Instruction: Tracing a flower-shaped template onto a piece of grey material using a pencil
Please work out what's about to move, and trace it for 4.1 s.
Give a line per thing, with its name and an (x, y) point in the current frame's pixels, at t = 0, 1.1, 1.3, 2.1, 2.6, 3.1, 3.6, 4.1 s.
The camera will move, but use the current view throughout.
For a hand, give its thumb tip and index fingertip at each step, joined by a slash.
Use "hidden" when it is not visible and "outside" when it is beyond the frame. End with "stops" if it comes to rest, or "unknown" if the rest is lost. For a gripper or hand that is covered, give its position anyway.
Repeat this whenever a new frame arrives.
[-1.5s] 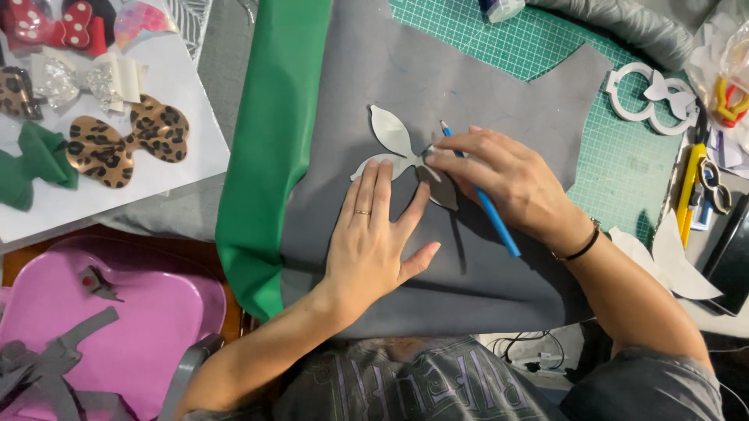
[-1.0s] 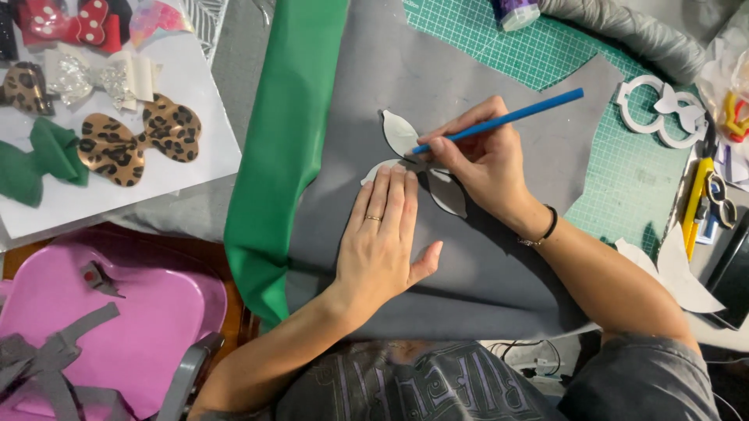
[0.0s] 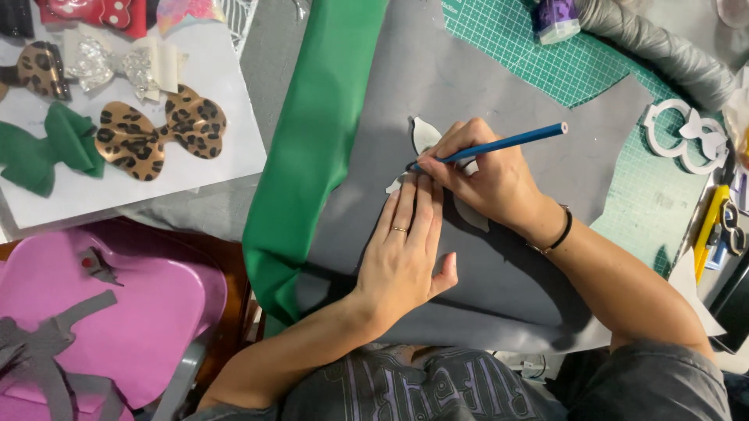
blue pencil: (487, 147) (465, 148) (465, 148) (518, 178) (481, 184) (504, 164) (527, 138) (598, 122)
left hand: (452, 252)/(436, 185) (454, 249)/(434, 202) (451, 249)/(436, 199) (414, 179)/(421, 182) (413, 187)/(423, 180) (414, 188)/(426, 183) (415, 184)/(424, 187) (422, 183)/(418, 194)
right hand: (424, 161)/(444, 151) (401, 176)/(420, 165) (401, 177)/(419, 164) (465, 183)/(490, 171) (429, 188)/(451, 184) (449, 176)/(471, 170) (476, 160)/(497, 149) (550, 117)/(560, 110)

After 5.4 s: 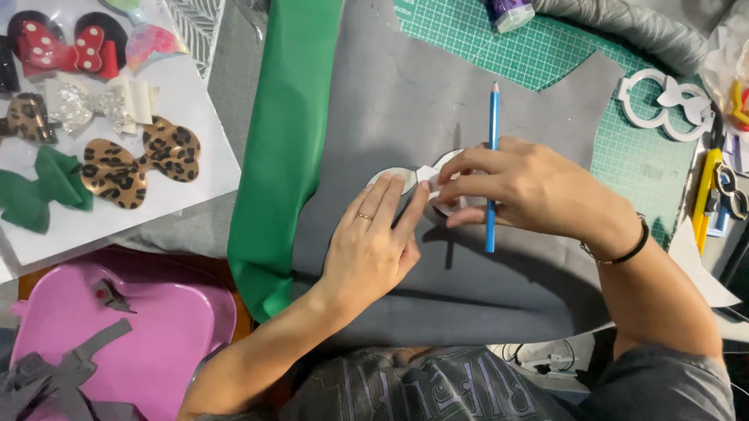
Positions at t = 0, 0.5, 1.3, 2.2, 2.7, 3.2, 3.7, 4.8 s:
blue pencil: (493, 167) (508, 139) (482, 172) (505, 159) (485, 165) (533, 136) (510, 151) (510, 149)
left hand: (406, 228)/(422, 186) (409, 231)/(423, 184) (415, 233)/(422, 185) (413, 226)/(421, 178) (414, 222)/(423, 176) (417, 227)/(431, 182) (416, 232)/(434, 185) (424, 233)/(423, 176)
right hand: (451, 220)/(442, 194) (457, 150)/(481, 137) (427, 161)/(447, 159) (479, 154)/(444, 163) (453, 168)/(432, 172) (482, 138)/(497, 134) (456, 164)/(484, 155) (455, 156)/(481, 150)

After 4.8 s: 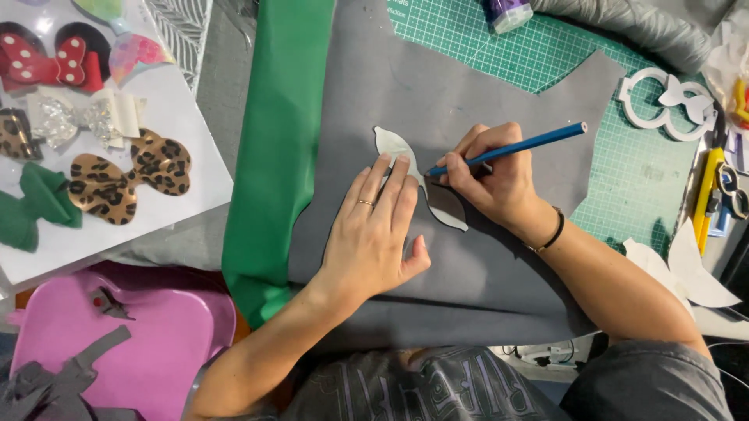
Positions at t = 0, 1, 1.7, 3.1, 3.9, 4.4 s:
blue pencil: (506, 150) (475, 118) (444, 108) (447, 131) (450, 133) (659, 227)
left hand: (419, 235)/(417, 178) (414, 225)/(412, 172) (414, 225)/(408, 177) (420, 224)/(411, 178) (409, 215)/(408, 196) (437, 214)/(420, 173)
right hand: (449, 157)/(476, 151) (419, 121)/(442, 121) (390, 111)/(412, 108) (393, 140)/(413, 137) (404, 155)/(419, 148) (596, 212)/(629, 206)

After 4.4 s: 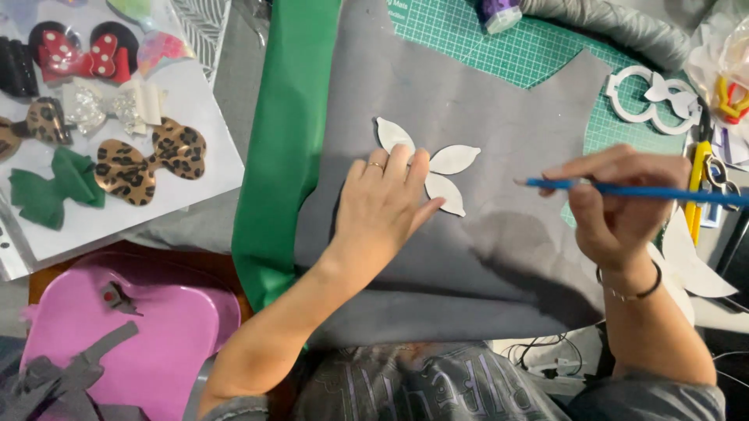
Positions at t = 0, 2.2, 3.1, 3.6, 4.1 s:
blue pencil: (632, 191) (701, 351) (683, 140) stops
white four-petal flower template: (423, 168) (714, 117) (692, 92) stops
left hand: (434, 200)/(417, 158) (708, 114)/(713, 97) (436, 324)/(434, 320) (410, 313)/(410, 310) (421, 293)/(421, 293)
right hand: (577, 183)/(606, 176) (662, 334)/(665, 328) (712, 71)/(720, 60) unknown

